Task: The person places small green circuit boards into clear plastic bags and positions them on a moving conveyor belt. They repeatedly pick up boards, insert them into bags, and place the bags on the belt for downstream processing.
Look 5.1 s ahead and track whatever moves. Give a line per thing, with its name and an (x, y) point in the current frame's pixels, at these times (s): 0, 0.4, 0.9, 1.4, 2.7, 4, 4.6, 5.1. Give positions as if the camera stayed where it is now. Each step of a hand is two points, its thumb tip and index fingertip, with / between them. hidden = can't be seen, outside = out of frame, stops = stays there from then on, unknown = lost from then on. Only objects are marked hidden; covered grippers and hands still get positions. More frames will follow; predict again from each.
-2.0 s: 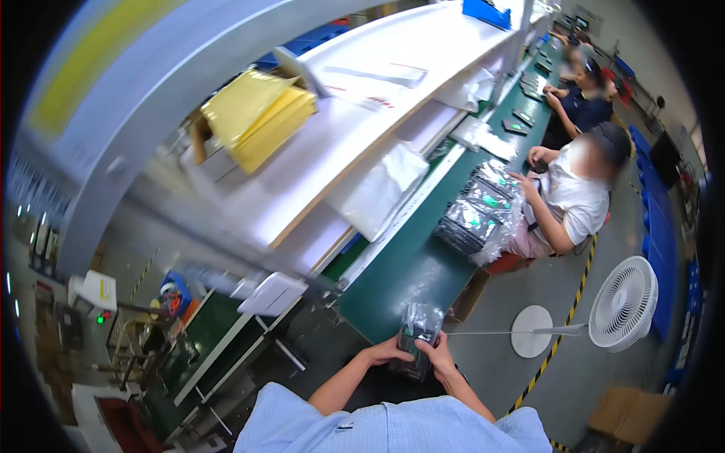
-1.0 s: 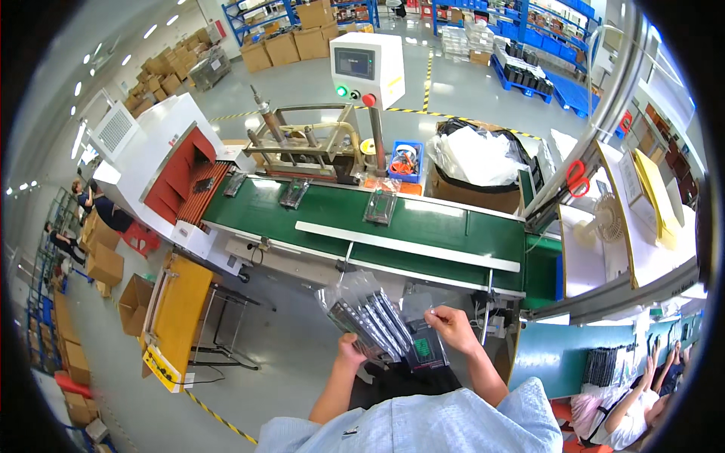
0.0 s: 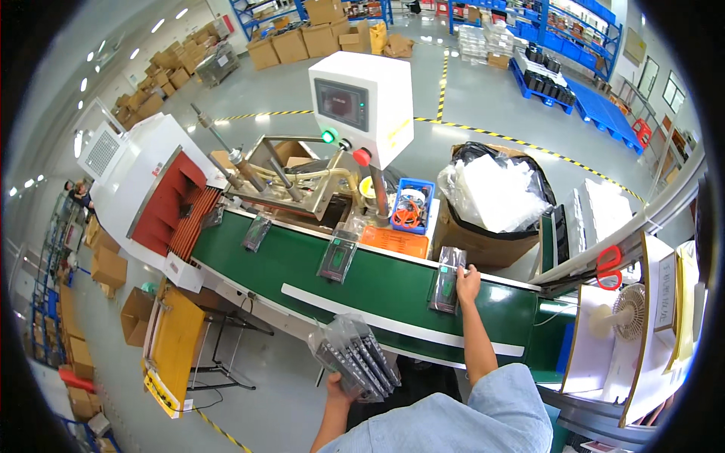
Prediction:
stack of bagged black-and-green items: (356, 359) (353, 343) (357, 332) (340, 319) (373, 336) (351, 350) (364, 344) (385, 334)
bagged black-and-green item: (446, 284) (277, 241) stops
bagged black-and-green item: hidden hidden (403, 349) (478, 300) (373, 270) stops
bagged black-and-green item: hidden hidden hidden hidden hidden (355, 338) (390, 335) (471, 303)
left hand: (337, 375)/(351, 356) (342, 363)/(355, 345) (349, 351)/(362, 330) (324, 338)/(336, 321) (358, 347)/(369, 333) (351, 361)/(361, 349) (363, 357)/(372, 349) (380, 348)/(391, 339)
right hand: (461, 267)/(467, 269) (378, 331)/(377, 325) (405, 328)/(403, 323) (497, 277)/(493, 281) (436, 307)/(430, 307) (395, 304)/(393, 303) (416, 303)/(417, 288) (484, 293)/(479, 295)

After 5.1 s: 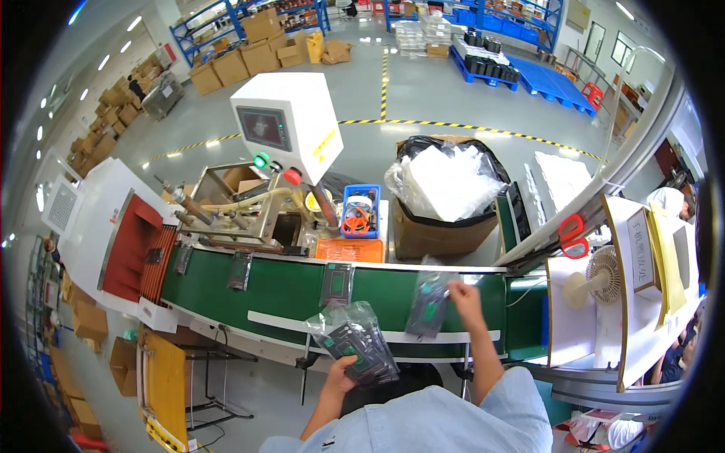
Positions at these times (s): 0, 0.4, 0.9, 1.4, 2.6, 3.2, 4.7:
stack of bagged black-and-green items: (356, 343) (343, 353) (336, 351) (337, 355) (343, 356) (328, 366) (299, 353)
bagged black-and-green item: (428, 304) (453, 286) (420, 286) (352, 297) (352, 297) (329, 284) (256, 267)
bagged black-and-green item: hidden hidden hidden (369, 352) (449, 284) (358, 274) (358, 274)
left hand: (354, 358)/(363, 347) (334, 365)/(345, 350) (331, 365)/(340, 353) (337, 365)/(347, 353) (333, 364)/(345, 348) (324, 374)/(333, 360) (298, 363)/(302, 343)
right hand: (450, 286)/(445, 289) (466, 265)/(466, 266) (428, 267)/(442, 261) (367, 336)/(367, 338) (461, 265)/(467, 265) (349, 273)/(351, 280) (504, 267)/(503, 270)

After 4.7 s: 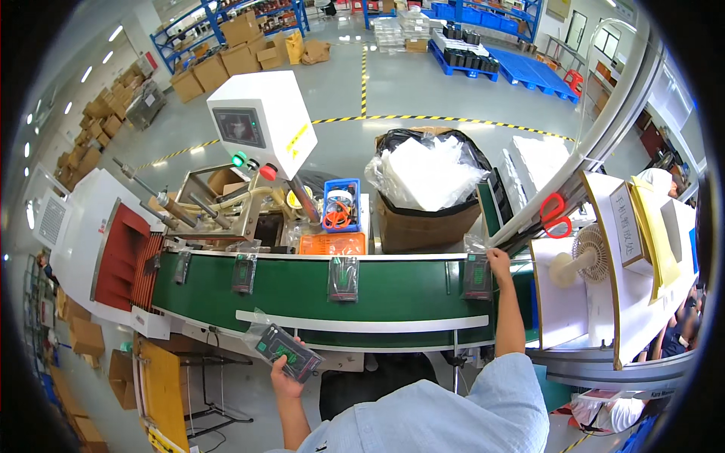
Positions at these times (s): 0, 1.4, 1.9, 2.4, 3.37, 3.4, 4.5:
stack of bagged black-and-green items: (284, 350) (260, 401) (217, 397) (173, 348) (137, 324) (136, 324) (130, 315)
bagged black-and-green item: (244, 273) (244, 273) (234, 265) (205, 274) (83, 260) stops
bagged black-and-green item: (477, 274) (226, 275) stops
left hand: (284, 359)/(288, 339) (263, 415)/(272, 405) (217, 405)/(224, 399) (171, 353)/(178, 349) (135, 334)/(139, 330) (134, 334)/(138, 330) (130, 321)/(133, 315)
right hand: (487, 252)/(487, 255) (259, 382)/(262, 385) (233, 281)/(250, 279) (218, 284)/(225, 278) (142, 298)/(147, 301) (143, 297)/(148, 301) (154, 289)/(157, 289)

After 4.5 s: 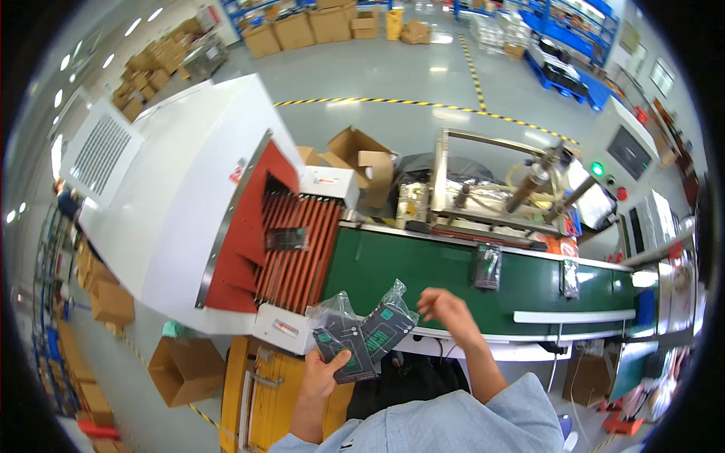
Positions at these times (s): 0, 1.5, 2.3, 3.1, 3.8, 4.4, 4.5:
bagged black-and-green item: (386, 324) (564, 280) (479, 265) stops
bagged black-and-green item: hidden (539, 352) (535, 415) (575, 400) (618, 285) (583, 276) (576, 275)
left hand: (348, 354)/(344, 341) (531, 357)/(529, 348) (524, 417)/(521, 410) (566, 401)/(563, 395) (587, 355)/(584, 351) (572, 366)/(573, 361) (569, 370)/(571, 365)
right hand: (434, 298)/(425, 296) (576, 259)/(575, 260) (539, 396)/(527, 391) (593, 372)/(588, 362) (620, 270)/(618, 270) (587, 260)/(587, 259) (583, 257)/(582, 258)

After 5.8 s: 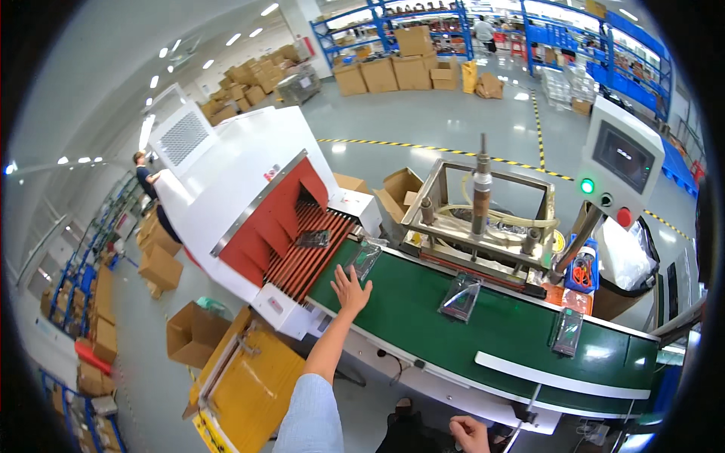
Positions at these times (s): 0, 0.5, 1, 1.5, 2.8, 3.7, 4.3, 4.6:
bagged black-and-green item: (364, 260) (376, 283) (323, 270) (288, 229) hidden hidden hidden hidden
bagged black-and-green item: (568, 332) (568, 332) (568, 332) (568, 332) (568, 332) (459, 295) (455, 300) (456, 324)
left hand: (368, 283)/(350, 267) (369, 313)/(363, 288) (324, 305)/(314, 280) (362, 309)/(367, 299) (460, 426)/(470, 415) (459, 317)/(443, 298) (450, 325)/(436, 302) (439, 350)/(433, 320)
right hand: (452, 424)/(452, 417) (396, 333)/(394, 337) (422, 294)/(418, 298) (393, 324)/(391, 326) (586, 280)/(591, 272) (568, 335)/(569, 331) (541, 384)/(542, 380) (487, 348)/(496, 334)

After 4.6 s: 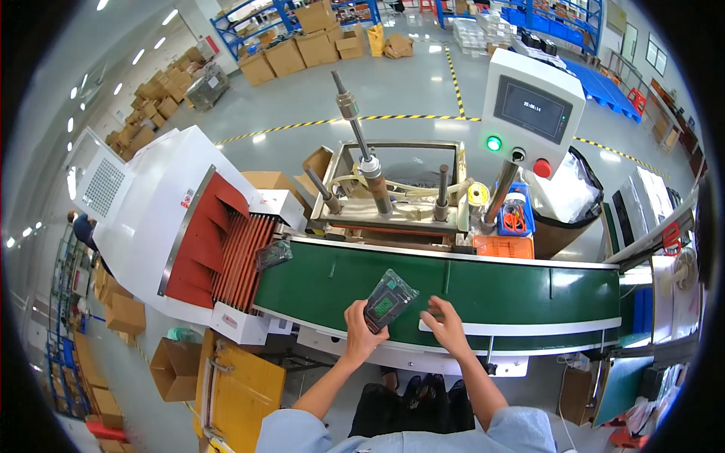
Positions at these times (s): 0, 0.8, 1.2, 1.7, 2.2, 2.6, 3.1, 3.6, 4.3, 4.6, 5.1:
bagged black-and-green item: (387, 301) (275, 305) (213, 271) hidden hidden hidden hidden hidden hidden hidden hidden
row of stacked bagged items: hidden hidden hidden (658, 378) (658, 378) (658, 378) (658, 378) (653, 378) (649, 379) (632, 380) (631, 379)
left hand: (383, 326)/(365, 301) (295, 322)/(275, 312) (241, 277)/(219, 285) (464, 443)/(468, 442) (548, 449)/(546, 446) (616, 418)/(602, 414) (628, 384)/(623, 388) (653, 374)/(655, 377) (641, 368)/(644, 367) (628, 370)/(632, 368) (622, 372)/(626, 371)
right hand: (426, 315)/(432, 299) (377, 307)/(380, 314) (386, 350)/(392, 356) (470, 434)/(470, 430) outside (599, 444)/(596, 442) unknown

